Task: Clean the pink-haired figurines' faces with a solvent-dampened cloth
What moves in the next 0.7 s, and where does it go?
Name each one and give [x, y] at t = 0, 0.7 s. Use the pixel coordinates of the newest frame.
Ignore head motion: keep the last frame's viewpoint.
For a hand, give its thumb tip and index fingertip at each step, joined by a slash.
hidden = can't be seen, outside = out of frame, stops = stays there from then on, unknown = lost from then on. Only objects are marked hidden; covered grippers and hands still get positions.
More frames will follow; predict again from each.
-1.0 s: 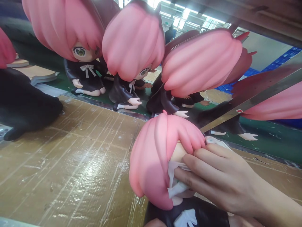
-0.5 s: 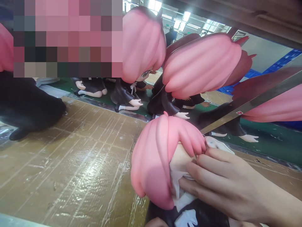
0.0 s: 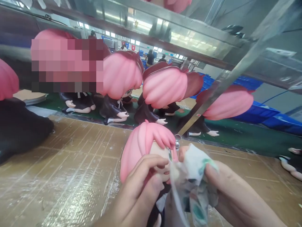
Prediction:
white paint-stained cloth: [191, 186] outside
left hand: [162, 187]/[168, 167] [207, 162]/[187, 167]
right hand: [206, 168]/[184, 181] [218, 190]/[189, 190]

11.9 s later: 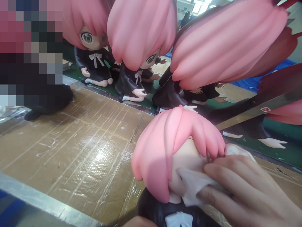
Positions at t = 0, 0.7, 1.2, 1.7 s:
white paint-stained cloth: [201, 183] [202, 195] [199, 176] [189, 165]
right hand: [218, 194]/[200, 189] [218, 203]/[204, 212] [211, 186]/[197, 182] [200, 182]/[188, 172]

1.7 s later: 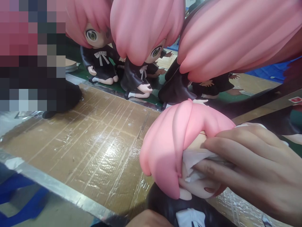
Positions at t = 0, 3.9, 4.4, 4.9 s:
white paint-stained cloth: [201, 161] hidden [176, 189] hidden
one-eyed pink-haired figurine in black dress: [188, 175] hidden [161, 194] [166, 218]

